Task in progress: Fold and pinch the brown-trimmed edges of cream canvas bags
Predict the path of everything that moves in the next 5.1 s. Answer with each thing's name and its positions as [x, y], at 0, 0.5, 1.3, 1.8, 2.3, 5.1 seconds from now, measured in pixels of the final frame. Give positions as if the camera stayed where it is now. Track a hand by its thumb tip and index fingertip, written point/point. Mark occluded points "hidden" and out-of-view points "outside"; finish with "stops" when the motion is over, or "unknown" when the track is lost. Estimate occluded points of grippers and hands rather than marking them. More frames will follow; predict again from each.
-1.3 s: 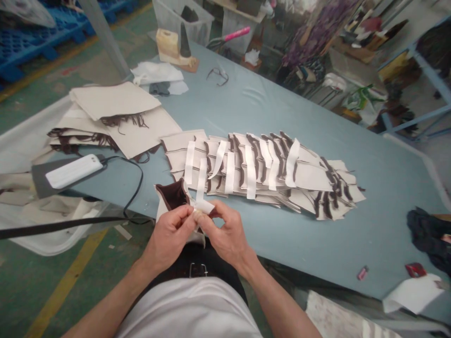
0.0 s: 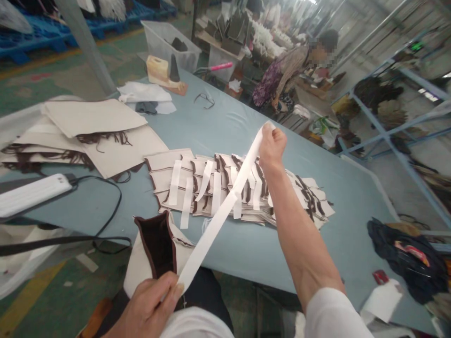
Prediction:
white tape strip: [204, 242] [178, 274] [173, 252] [175, 255] [175, 237] [200, 245]
white backing paper strip: [250, 160] [233, 126] [168, 142] [151, 209] [162, 193] [162, 193]
left hand: [181, 286]/[174, 310] [176, 272]/[168, 297] [169, 253]/[167, 277] [171, 254]/[167, 278] [172, 241]/[171, 259] [156, 272]/[155, 265]
right hand: [269, 117]/[266, 135] [237, 103]/[236, 119] [160, 125]/[161, 136] [139, 199]/[143, 200] [181, 178]/[178, 188] [194, 250]/[184, 249]

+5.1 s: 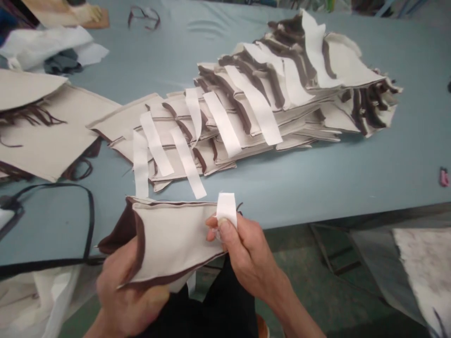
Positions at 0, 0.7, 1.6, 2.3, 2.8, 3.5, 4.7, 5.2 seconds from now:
cream canvas bag with brown lining: [176, 242] [192, 271] outside outside outside outside outside outside
white tape strip: [226, 210] [246, 258] outside outside outside outside outside outside
left hand: [165, 289]/[163, 274] [189, 273]/[187, 235] outside/[191, 333] outside outside outside outside outside
right hand: [219, 222]/[204, 227] [248, 257]/[242, 277] outside outside outside outside outside outside

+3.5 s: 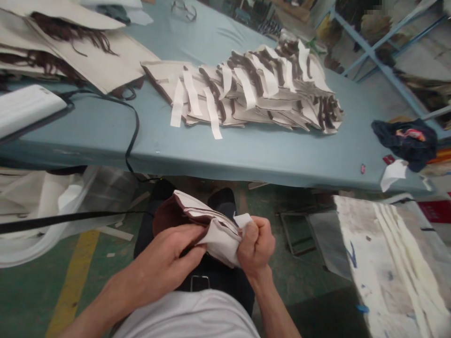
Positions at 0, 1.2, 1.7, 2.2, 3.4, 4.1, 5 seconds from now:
cream canvas bag with brown lining: [204, 228] [202, 217] [198, 220] [200, 230] [193, 221] [199, 230] [192, 229]
white tape strip: [243, 223] [223, 226] [209, 221] [212, 222] [201, 213] [201, 217] [198, 218]
left hand: [203, 244]/[211, 250] [199, 222]/[196, 228] [184, 216]/[177, 234] [195, 207]/[192, 228] [193, 203]/[189, 224] [193, 204]/[187, 228] [184, 200]/[187, 225]
right hand: [249, 223]/[241, 224] [226, 217]/[221, 224] [215, 219]/[212, 231] [214, 219]/[219, 233] [197, 210]/[210, 224] [199, 210]/[212, 227] [195, 212]/[207, 226]

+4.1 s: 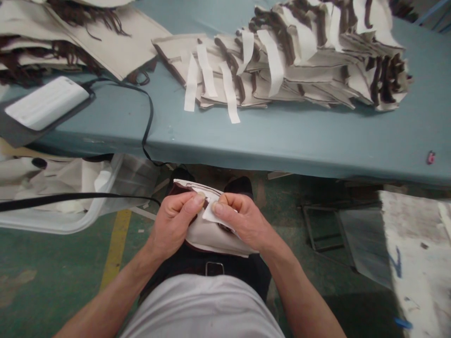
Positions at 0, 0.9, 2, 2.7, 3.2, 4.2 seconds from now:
cream canvas bag with brown lining: [210, 223] [203, 221] [209, 219] [209, 214] [214, 231] [213, 234]
white tape strip: [212, 210] [209, 210] [213, 207] [219, 211] [224, 210] [215, 214]
left hand: [204, 195]/[198, 220] [194, 191]/[199, 216] [205, 209]/[208, 215] [212, 206]/[216, 215] [209, 190]/[207, 206] [193, 197]/[212, 201]
right hand: [209, 204]/[225, 220] [207, 204]/[220, 220] [211, 200]/[222, 217] [212, 190]/[218, 216] [230, 185]/[218, 165] [208, 211]/[231, 204]

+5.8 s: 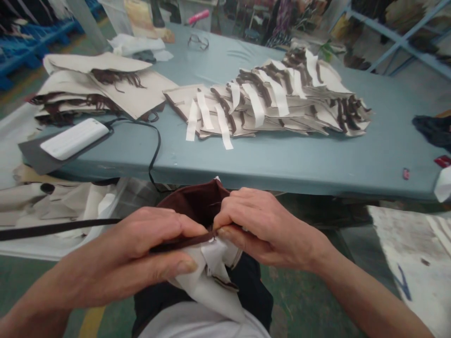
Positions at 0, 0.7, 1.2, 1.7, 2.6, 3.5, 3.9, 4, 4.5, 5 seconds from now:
cream canvas bag with brown lining: [208, 253] [229, 240] [259, 235] [240, 241] [234, 256] [253, 261] [241, 268] [239, 267] [229, 247] [230, 261]
left hand: [197, 255]/[211, 251] [206, 232]/[184, 245] [239, 209]/[239, 212] [229, 199]/[219, 210] [219, 200]/[220, 211] [213, 213]/[237, 216] [210, 212]/[225, 211] [209, 213]/[223, 215] [222, 215]/[205, 234] [219, 219]/[201, 239]
right hand: [217, 231]/[222, 242] [249, 231]/[261, 214] [236, 244]/[264, 211] [229, 215]/[239, 207] [230, 207]/[233, 212] [238, 212]/[236, 218] [238, 219]/[235, 227] [234, 218]/[232, 227] [231, 218]/[236, 230] [223, 226]/[242, 234]

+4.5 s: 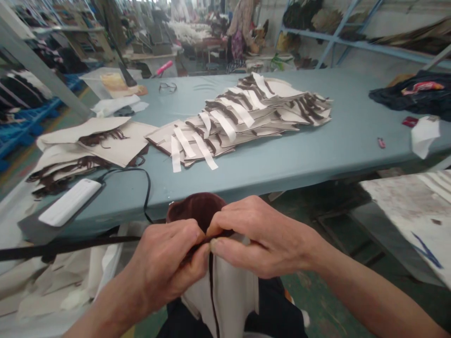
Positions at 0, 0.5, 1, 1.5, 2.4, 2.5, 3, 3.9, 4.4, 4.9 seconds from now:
cream canvas bag with brown lining: [217, 270] [216, 284] [205, 287] [221, 281] [213, 230] [221, 244] [226, 270] [220, 280] [227, 281] [223, 288]
left hand: [206, 241]/[195, 264] [195, 248]/[192, 270] [173, 248]/[173, 257] [203, 238]/[186, 272] [187, 228]/[185, 227] [199, 229]/[201, 229] [215, 238]/[217, 251] [211, 242]/[206, 263] [218, 247]/[207, 263] [208, 252]/[198, 263]
right hand: [212, 243]/[221, 252] [202, 254]/[225, 255] [209, 234]/[213, 250] [210, 243]/[222, 244] [209, 240]/[231, 220] [205, 254]/[228, 228] [206, 270]/[236, 236] [209, 263]/[221, 245] [219, 249]/[223, 248] [217, 250]/[222, 251]

